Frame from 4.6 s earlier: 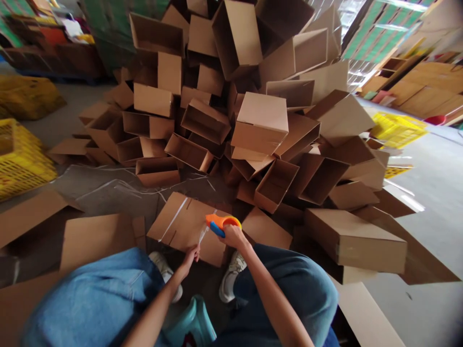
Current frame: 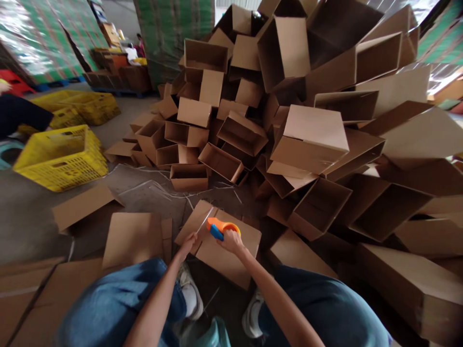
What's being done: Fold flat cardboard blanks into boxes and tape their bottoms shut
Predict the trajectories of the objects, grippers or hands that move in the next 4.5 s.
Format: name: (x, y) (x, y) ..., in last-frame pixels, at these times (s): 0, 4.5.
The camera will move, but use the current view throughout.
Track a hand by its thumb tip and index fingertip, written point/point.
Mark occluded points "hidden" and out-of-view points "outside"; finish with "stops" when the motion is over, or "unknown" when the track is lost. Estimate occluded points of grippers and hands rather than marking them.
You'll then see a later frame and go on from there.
orange and blue tape dispenser: (223, 229) (314, 272)
left hand: (199, 233)/(200, 233) (192, 224)/(182, 210)
right hand: (218, 239)/(223, 235) (272, 240)/(269, 243)

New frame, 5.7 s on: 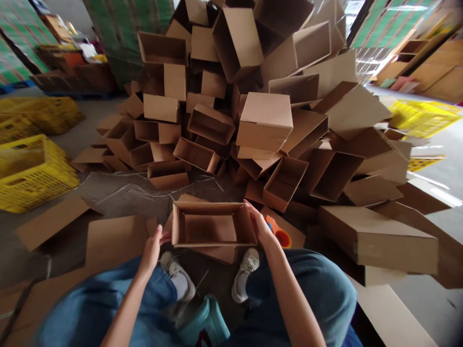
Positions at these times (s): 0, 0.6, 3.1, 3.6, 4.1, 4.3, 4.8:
left hand: (161, 224)/(173, 234) (177, 228)/(178, 226) (186, 216)/(187, 221) (186, 217)/(187, 219) (187, 217)/(186, 219) (184, 214)/(187, 217) (194, 228)/(189, 217)
right hand: (246, 204)/(242, 200) (243, 209)/(230, 218) (245, 209)/(244, 202) (203, 246)/(217, 244) (204, 237)/(216, 242) (207, 227)/(209, 231) (208, 219)/(208, 224)

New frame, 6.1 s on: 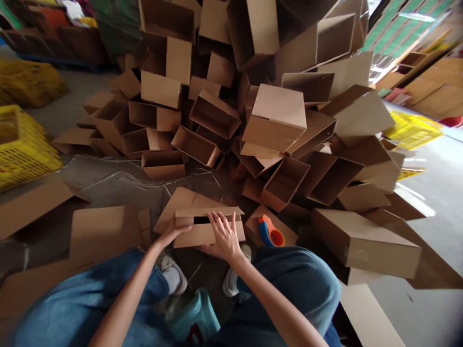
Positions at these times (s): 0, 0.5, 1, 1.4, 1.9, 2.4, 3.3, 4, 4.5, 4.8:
orange and blue tape dispenser: (271, 232) (271, 232) (271, 232) (271, 232) (271, 232) (271, 232) (271, 231) (231, 194) (202, 219) (202, 219)
left hand: (191, 226)/(187, 215) (191, 227)/(184, 207) (187, 221)/(182, 207) (187, 223)/(183, 208) (189, 223)/(183, 208) (190, 225)/(185, 218) (187, 224)/(181, 216) (187, 224)/(179, 216) (186, 227)/(178, 209) (182, 216)/(185, 218)
right hand: (202, 241)/(208, 213) (203, 244)/(205, 221) (202, 245)/(204, 223) (212, 225)/(208, 227) (213, 221)/(209, 222) (231, 217)/(235, 211) (261, 225)/(267, 226) (242, 185)/(239, 196) (208, 201)/(217, 216) (208, 199)/(217, 215)

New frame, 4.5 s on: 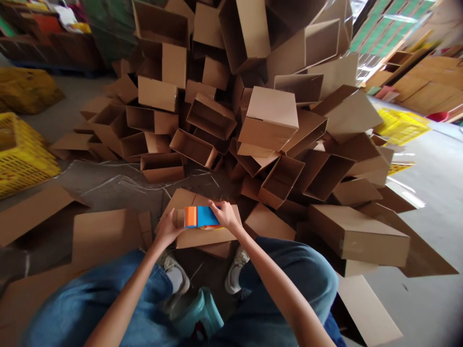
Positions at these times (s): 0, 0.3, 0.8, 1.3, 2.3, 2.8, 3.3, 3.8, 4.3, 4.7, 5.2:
orange and blue tape dispenser: (203, 217) (203, 217) (202, 219) (203, 221) (202, 220) (202, 220) (199, 222) (199, 223) (214, 219) stops
left hand: (187, 226)/(179, 210) (183, 215)/(186, 218) (182, 215)/(186, 220) (180, 216)/(183, 221) (186, 223)/(185, 225) (186, 223)/(185, 224) (180, 223)/(180, 222) (176, 220)/(172, 221) (151, 223)/(148, 227) (162, 223)/(155, 228) (174, 222)/(163, 228)
right hand: (207, 200)/(217, 214) (208, 199)/(217, 214) (205, 200)/(212, 214) (205, 201)/(210, 214) (205, 201)/(210, 214) (203, 201)/(210, 215) (204, 236)/(204, 213) (207, 236)/(205, 214) (218, 230)/(218, 212) stops

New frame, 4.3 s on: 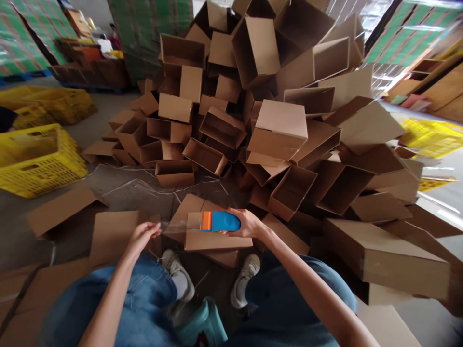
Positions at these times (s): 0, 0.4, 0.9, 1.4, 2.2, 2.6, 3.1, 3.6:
left hand: (162, 223)/(158, 227) (172, 224)/(164, 230) (183, 225)/(172, 230) (186, 226)/(171, 226) (186, 228)/(171, 226) (188, 228)/(179, 231) unknown

